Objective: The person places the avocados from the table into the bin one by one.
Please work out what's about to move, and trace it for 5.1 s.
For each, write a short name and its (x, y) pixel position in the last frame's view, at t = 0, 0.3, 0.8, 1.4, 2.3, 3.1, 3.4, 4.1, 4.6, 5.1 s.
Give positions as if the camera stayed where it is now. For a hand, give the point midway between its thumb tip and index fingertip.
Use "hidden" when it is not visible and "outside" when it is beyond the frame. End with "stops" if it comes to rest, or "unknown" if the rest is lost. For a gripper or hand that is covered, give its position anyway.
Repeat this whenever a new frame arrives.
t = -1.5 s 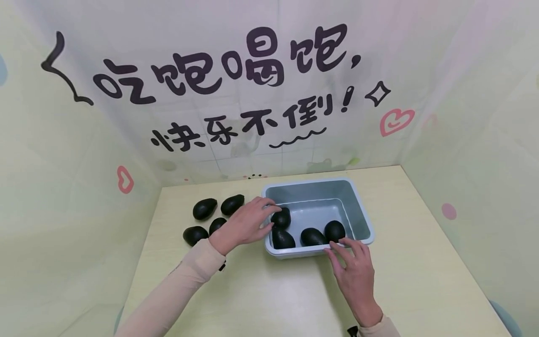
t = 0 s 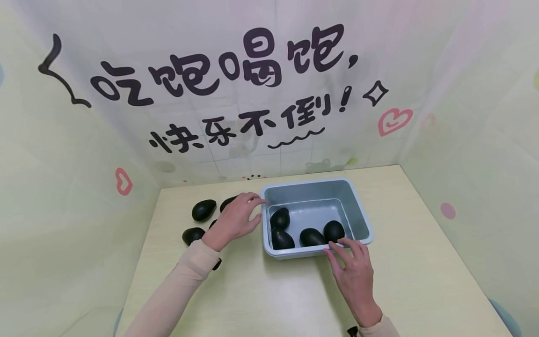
left hand: (256, 208) (252, 206) (245, 206) (236, 208) (227, 219) (221, 224) stops

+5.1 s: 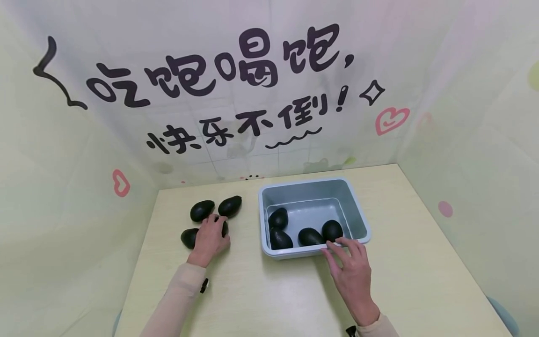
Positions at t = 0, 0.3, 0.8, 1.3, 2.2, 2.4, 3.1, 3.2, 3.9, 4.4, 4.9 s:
dark avocado: (219, 227) (220, 227) (220, 226) (221, 226) (223, 226) (225, 225) (226, 224) (227, 224) (231, 220) (233, 217) (234, 214)
left hand: (219, 226) (219, 227) (221, 225) (221, 225) (224, 225) (225, 225) (226, 225) (227, 225) (232, 220) (232, 217) (234, 213)

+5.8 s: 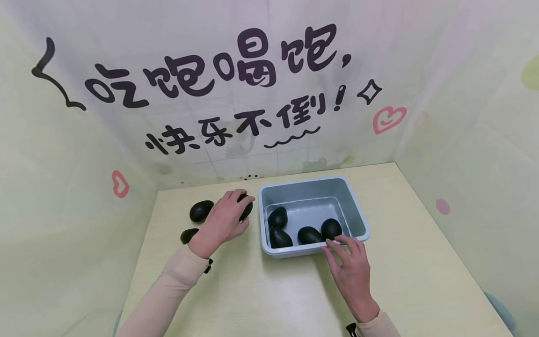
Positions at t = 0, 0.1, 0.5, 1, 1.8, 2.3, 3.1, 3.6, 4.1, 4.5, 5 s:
dark avocado: (243, 208) (244, 207) (248, 205) (251, 206) (261, 204) (266, 203) (274, 206) (308, 220) stops
left hand: (243, 207) (244, 207) (247, 207) (251, 209) (260, 208) (264, 209) (273, 210) (273, 203) (270, 204) (266, 205) (258, 207)

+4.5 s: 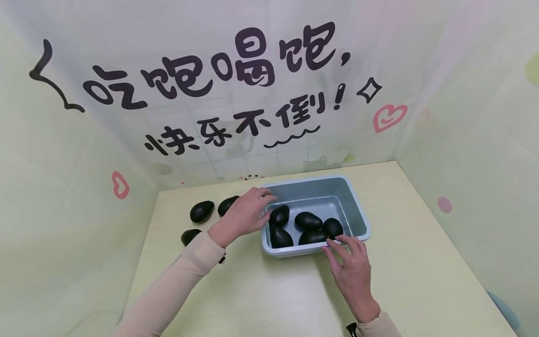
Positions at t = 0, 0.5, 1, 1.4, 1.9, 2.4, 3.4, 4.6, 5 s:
left hand: (266, 206) (258, 207) (252, 211) (249, 213) (245, 215) (241, 221) (232, 227) (210, 229) (204, 231)

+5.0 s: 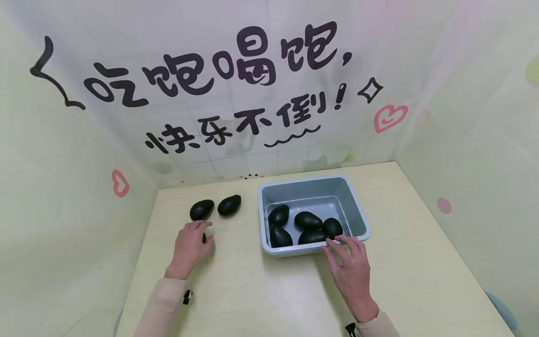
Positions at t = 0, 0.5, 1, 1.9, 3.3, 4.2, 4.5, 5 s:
dark avocado: (195, 238) (195, 238) (194, 237) (194, 237) (195, 228) (197, 223) (195, 220) (196, 216)
left hand: (203, 229) (197, 231) (193, 234) (191, 234) (194, 225) (195, 220) (194, 217) (194, 213)

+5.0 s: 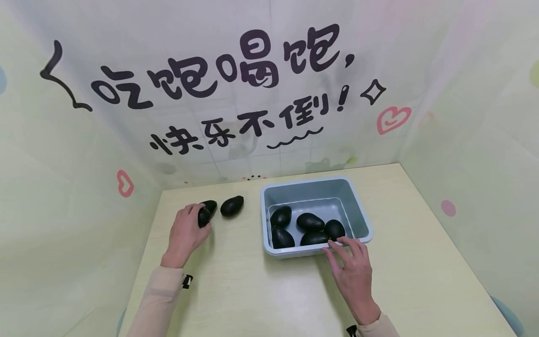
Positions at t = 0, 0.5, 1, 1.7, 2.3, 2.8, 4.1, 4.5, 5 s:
dark avocado: (200, 217) (201, 214) (200, 210) (205, 209) (207, 207) (209, 207) (215, 208) (217, 207) (220, 208)
left hand: (198, 214) (199, 211) (199, 207) (204, 205) (206, 205) (208, 205) (214, 207) (216, 206) (219, 207)

